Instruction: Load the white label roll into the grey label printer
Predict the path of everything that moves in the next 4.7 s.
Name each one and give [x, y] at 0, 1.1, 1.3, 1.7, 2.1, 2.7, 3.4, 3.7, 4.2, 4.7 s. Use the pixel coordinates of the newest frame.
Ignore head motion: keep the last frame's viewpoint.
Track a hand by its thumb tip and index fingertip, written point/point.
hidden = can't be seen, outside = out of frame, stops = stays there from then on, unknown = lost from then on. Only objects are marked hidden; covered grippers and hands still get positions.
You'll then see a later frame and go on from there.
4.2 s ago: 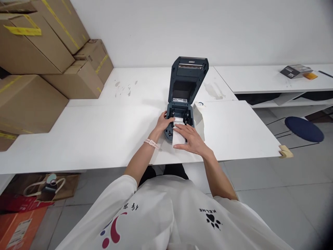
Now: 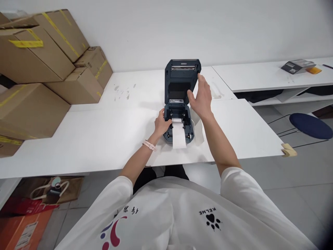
grey label printer: [179, 108] [179, 106] [179, 107] [179, 107] [178, 106] [178, 106] [178, 106] [178, 106] [179, 109] [179, 120]
small white label roll: [177, 122] [214, 119] [209, 117] stops
large white label roll: [197, 105] [197, 105] [197, 105] [196, 105] [184, 104] [176, 116] stops
left hand: [170, 120]/[166, 108] [166, 122]/[165, 109] [166, 122]/[165, 108] [166, 122]/[166, 108] [166, 121]/[164, 109] [166, 121]/[163, 109] [166, 121]/[166, 110] [170, 121]/[165, 115] [163, 125]/[160, 121] unknown
right hand: [187, 90]/[191, 75] [213, 123]/[212, 118] [207, 117]/[205, 108] [196, 110]/[195, 101] [180, 114]/[176, 103] [173, 127]/[169, 118] [170, 143]/[169, 131] [176, 136]/[173, 126] [217, 62]/[193, 65] [186, 126]/[196, 115]

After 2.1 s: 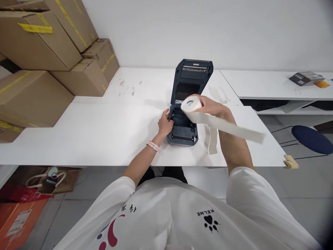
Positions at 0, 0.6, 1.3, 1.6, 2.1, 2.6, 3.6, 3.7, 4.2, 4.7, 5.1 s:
grey label printer: [185, 108] [184, 107] [185, 107] [184, 107] [186, 110] [184, 122] [184, 122] [184, 122] [185, 122] [187, 121] [185, 108]
large white label roll: [192, 106] [182, 118] stops
left hand: [171, 122]/[169, 109] [171, 122]/[169, 109] [171, 122]/[171, 110] [175, 122]/[170, 115] [168, 125]/[164, 121] unknown
right hand: [186, 116]/[183, 104] [178, 128]/[175, 119] [173, 144]/[174, 132] [181, 138]/[179, 128] [232, 66]/[206, 66] [191, 129]/[202, 118] [190, 131]/[198, 118] [190, 129]/[200, 116] [191, 127]/[199, 115] [213, 125]/[205, 112] [211, 67]/[220, 58]

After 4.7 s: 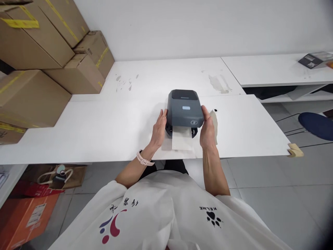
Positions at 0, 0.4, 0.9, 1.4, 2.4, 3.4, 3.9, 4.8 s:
grey label printer: [184, 113] [183, 100] [183, 98] [183, 99] [182, 99] [182, 98] [182, 99] [182, 115]
small white label roll: [214, 112] [214, 112] [214, 112] [214, 111] [213, 111] [179, 114] stops
large white label roll: [181, 111] [181, 111] [180, 110] [210, 97] [203, 108] stops
left hand: [163, 114]/[168, 107] [169, 114]/[167, 107] [168, 115]/[168, 110] [169, 115]/[168, 110] [168, 115]/[168, 110] [172, 114]/[168, 110] [176, 118]/[167, 110] [175, 118]/[172, 115]
right hand: [211, 115]/[203, 103] [207, 52]/[218, 42] [177, 115]/[173, 102] [205, 110]/[199, 90] [213, 116]/[212, 109] [180, 130]/[175, 125] [191, 116]/[188, 106] [190, 122]/[198, 110]

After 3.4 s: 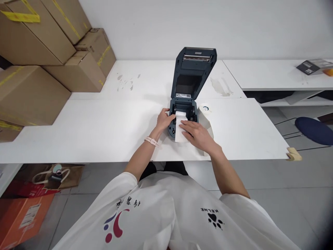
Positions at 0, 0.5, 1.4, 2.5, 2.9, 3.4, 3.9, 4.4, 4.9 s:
grey label printer: [185, 100] [185, 101] [185, 117] [185, 117] [186, 117] [188, 105] [186, 101] stops
small white label roll: [181, 115] [181, 115] [181, 115] [181, 115] [181, 115] [181, 115] [182, 115] [249, 112] [221, 120]
left hand: [174, 116]/[171, 111] [179, 120]/[170, 112] [179, 120]/[175, 116] [186, 142]/[182, 149] [164, 130]/[167, 129] [177, 116]/[172, 106] [174, 117]/[172, 104] stops
right hand: [184, 132]/[178, 127] [195, 119]/[193, 108] [194, 124]/[202, 113] [189, 121]/[200, 109] [194, 122]/[201, 110] [213, 83]/[215, 68] [184, 115]/[179, 114] [246, 121]/[236, 109] [219, 126]/[217, 120]

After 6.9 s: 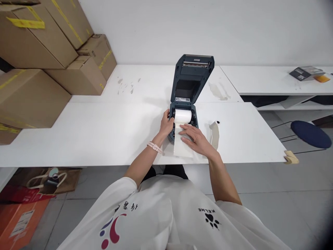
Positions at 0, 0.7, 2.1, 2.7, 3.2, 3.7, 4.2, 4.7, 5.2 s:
grey label printer: [185, 103] [185, 104] [185, 119] [185, 119] [185, 121] [185, 120] [187, 120] [186, 104] [185, 104]
right hand: [183, 138]/[178, 135] [186, 139]/[176, 136] [194, 128]/[199, 118] [194, 129]/[195, 120] [187, 122]/[200, 108] [206, 125]/[203, 116] [213, 123]/[205, 113] [205, 73]/[216, 57] [180, 124]/[175, 112]

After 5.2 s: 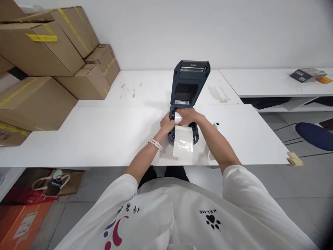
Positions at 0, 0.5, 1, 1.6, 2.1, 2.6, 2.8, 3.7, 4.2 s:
grey label printer: [185, 106] [184, 108] [184, 108] [185, 108] [184, 107] [184, 108] [184, 108] [185, 110] [184, 122]
small white label roll: [216, 126] [216, 126] [216, 126] [180, 116] [181, 122] [181, 122] [181, 122] [181, 122] hidden
large white label roll: [182, 118] [213, 102] [205, 110] stops
left hand: [172, 122]/[174, 114] [172, 122]/[174, 114] [172, 122]/[173, 113] [173, 122]/[175, 114] [173, 122]/[175, 115] [177, 120]/[172, 112] [178, 120]/[172, 112] [178, 135]/[170, 125] [179, 129]/[174, 125]
right hand: [179, 126]/[175, 114] [211, 110]/[210, 95] [218, 122]/[215, 113] [181, 120]/[178, 117] [183, 135]/[176, 131] [185, 139]/[177, 134] [185, 138]/[178, 134] unknown

